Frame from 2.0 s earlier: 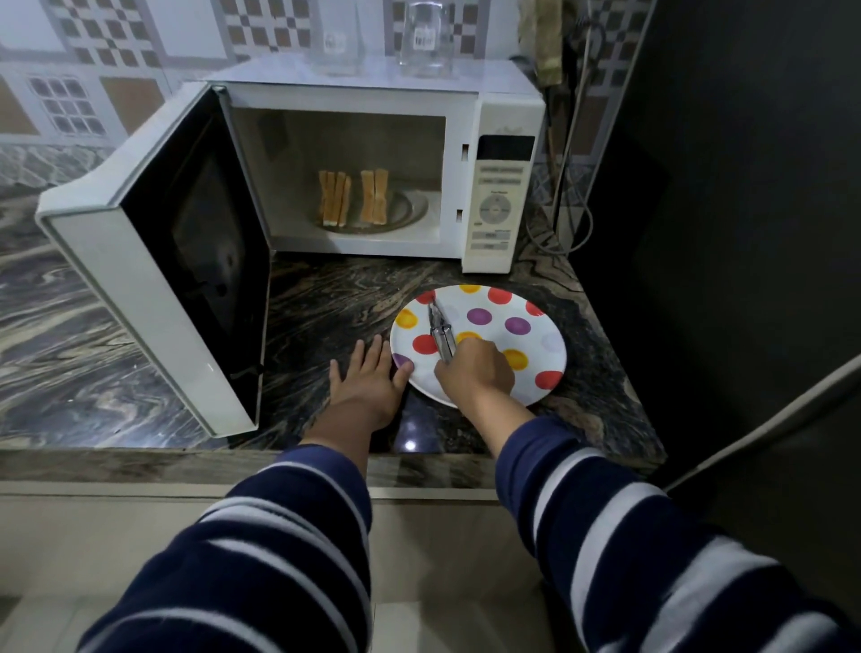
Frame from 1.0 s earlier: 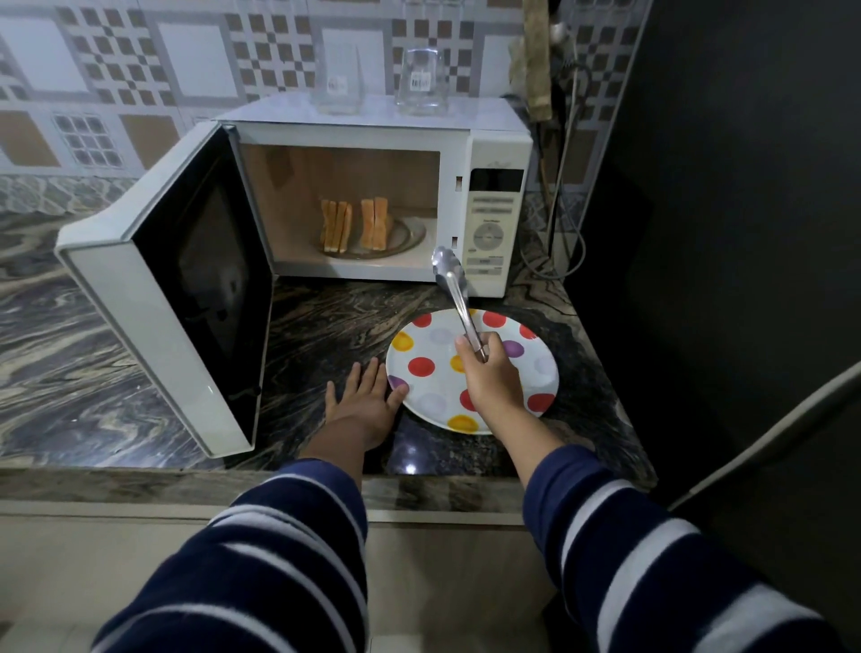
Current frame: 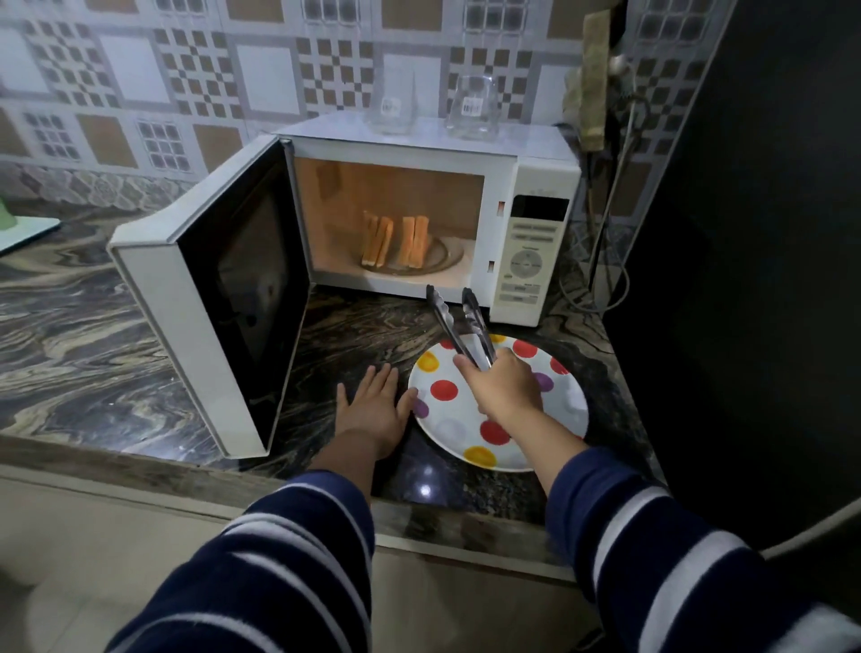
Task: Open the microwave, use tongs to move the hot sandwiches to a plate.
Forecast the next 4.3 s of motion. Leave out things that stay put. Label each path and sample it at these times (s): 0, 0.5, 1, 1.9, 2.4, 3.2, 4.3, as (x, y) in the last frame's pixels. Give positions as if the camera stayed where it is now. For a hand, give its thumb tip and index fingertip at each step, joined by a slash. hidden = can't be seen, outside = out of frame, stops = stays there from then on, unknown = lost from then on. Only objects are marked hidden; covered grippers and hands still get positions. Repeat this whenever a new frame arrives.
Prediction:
metal tongs: (464, 331) (418, 259) (409, 254) (505, 379) (548, 416) (451, 339) (385, 252)
triangular sandwich half: (414, 241) (414, 241) (412, 237) (492, 335) (534, 371) (538, 360) (538, 360)
left hand: (412, 387)/(393, 364) (384, 363)/(371, 337) (384, 362)/(371, 334) (395, 369)/(392, 356) (411, 390)/(396, 364) (376, 368)/(366, 349) (379, 366)/(365, 338)
right hand: (456, 351)/(482, 362) (412, 278)/(420, 293) (401, 270)/(414, 277) (502, 398)/(525, 401) (549, 439)/(570, 440) (436, 358)/(480, 348) (383, 258)/(400, 269)

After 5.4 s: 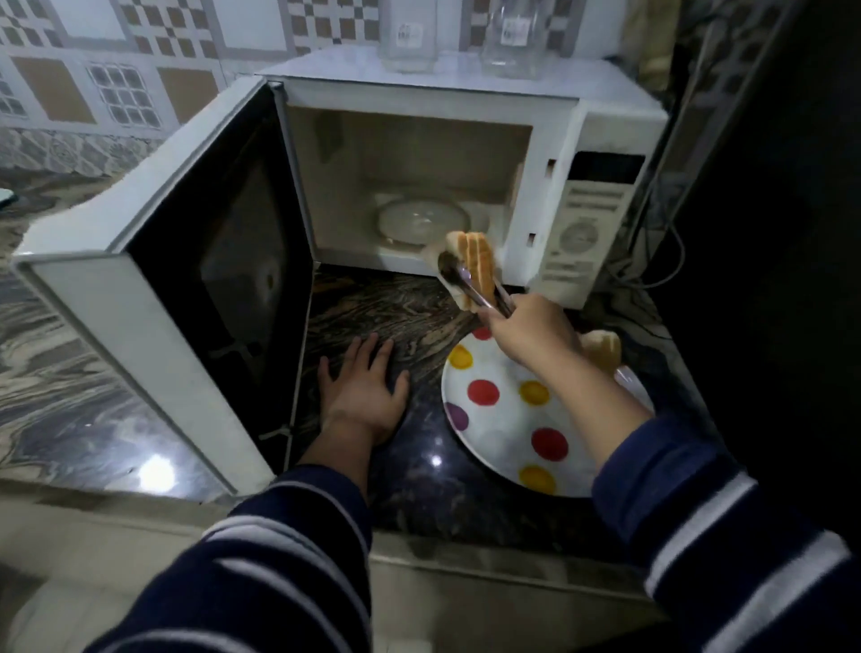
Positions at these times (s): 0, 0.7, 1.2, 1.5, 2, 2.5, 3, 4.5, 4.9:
metal tongs: (479, 289) (557, 420) (576, 367) (512, 369) (489, 367) (510, 364) (527, 360) (507, 381) (500, 398)
triangular sandwich half: (467, 267) (555, 409) (624, 496) stops
left hand: (403, 368)/(387, 334) (400, 368)/(385, 337) (420, 369)/(396, 312) (484, 382)/(487, 293) (469, 372)/(468, 329) (488, 396)/(503, 312) (492, 370)/(505, 337) (467, 379)/(487, 323) (459, 414)/(422, 364)
right hand: (479, 303)/(495, 316) (561, 439)/(588, 411) (583, 406)/(623, 389) (516, 394)/(550, 373) (516, 414)/(528, 340) (553, 378)/(563, 372) (559, 362)/(573, 356) (536, 402)/(551, 395) (515, 432)/(540, 425)

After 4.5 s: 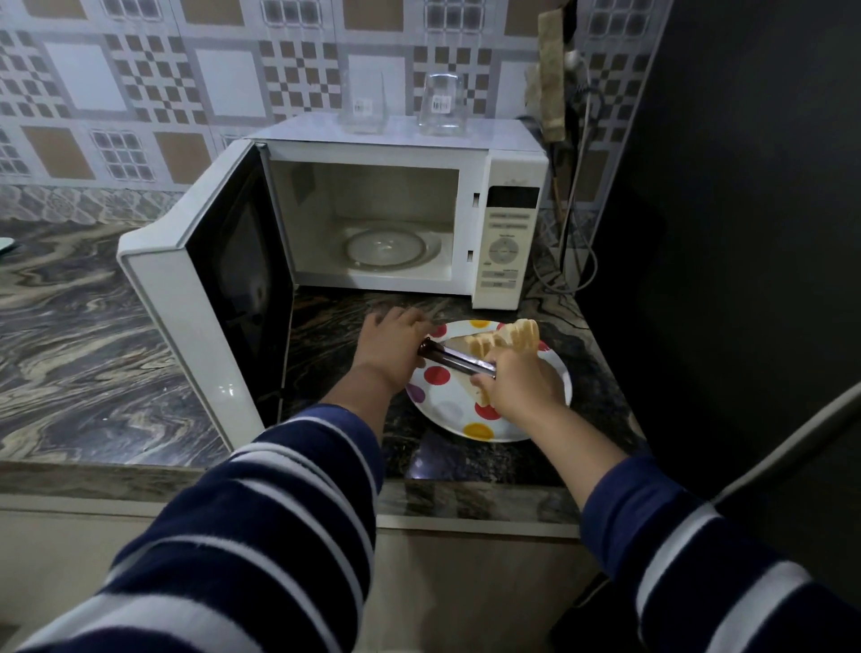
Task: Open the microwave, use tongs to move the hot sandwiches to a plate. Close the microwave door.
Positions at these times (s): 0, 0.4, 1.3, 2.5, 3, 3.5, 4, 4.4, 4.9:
metal tongs: (451, 358) (448, 372) (450, 376) outside outside outside outside (25, 315) (29, 316)
triangular sandwich half: (521, 341) (521, 341) (524, 351) outside outside (12, 447) (126, 329) (172, 310) (175, 302)
triangular sandwich half: (479, 350) (479, 350) (481, 359) outside outside outside (77, 344) (128, 317) (131, 312)
polka-dot plate: (487, 380) (487, 380) (484, 376) outside outside outside (103, 356) (147, 331) (155, 328)
left hand: (421, 360)/(435, 317) (417, 390)/(386, 354) (411, 388)/(407, 371) outside outside outside (19, 376)/(11, 349) (87, 337)/(94, 312) (99, 331)/(113, 306)
right hand: (471, 369)/(485, 366) (458, 395)/(480, 392) (551, 383)/(546, 360) outside/(371, 613) outside (106, 447)/(123, 395) (177, 343)/(193, 314) (200, 330)/(226, 303) (200, 329)/(231, 310)

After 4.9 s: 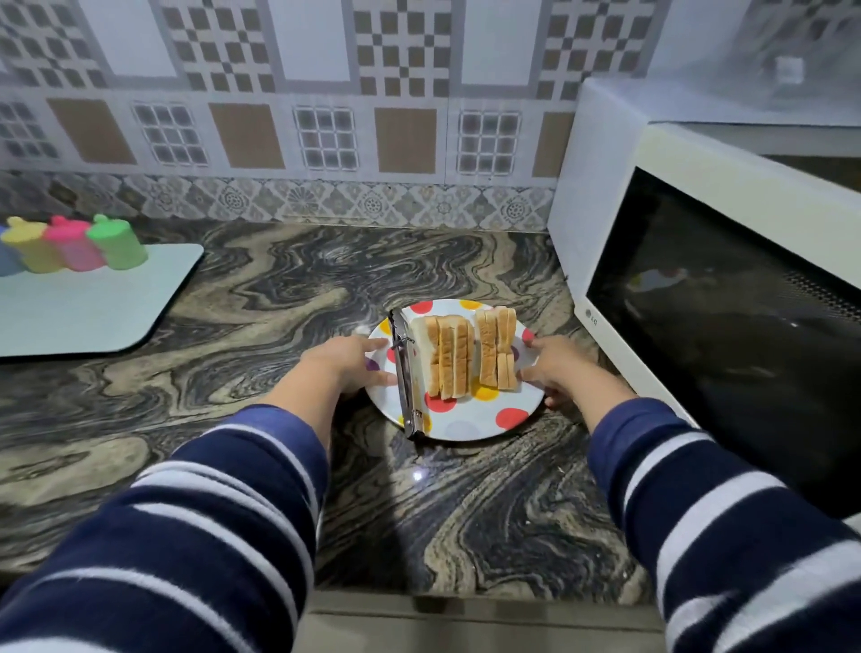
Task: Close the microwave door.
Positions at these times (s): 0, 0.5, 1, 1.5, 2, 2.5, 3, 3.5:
white microwave door with dark window: (733, 323) (733, 323) (781, 370) (814, 324) (771, 258) (775, 244) stops
left hand: (400, 377)/(382, 337) (494, 297)/(496, 258) (838, 294)/outside outside outside outside outside/(851, 109) outside/(855, 109)
right hand: (517, 371)/(530, 341) (626, 324)/(617, 300) outside outside outside outside outside outside

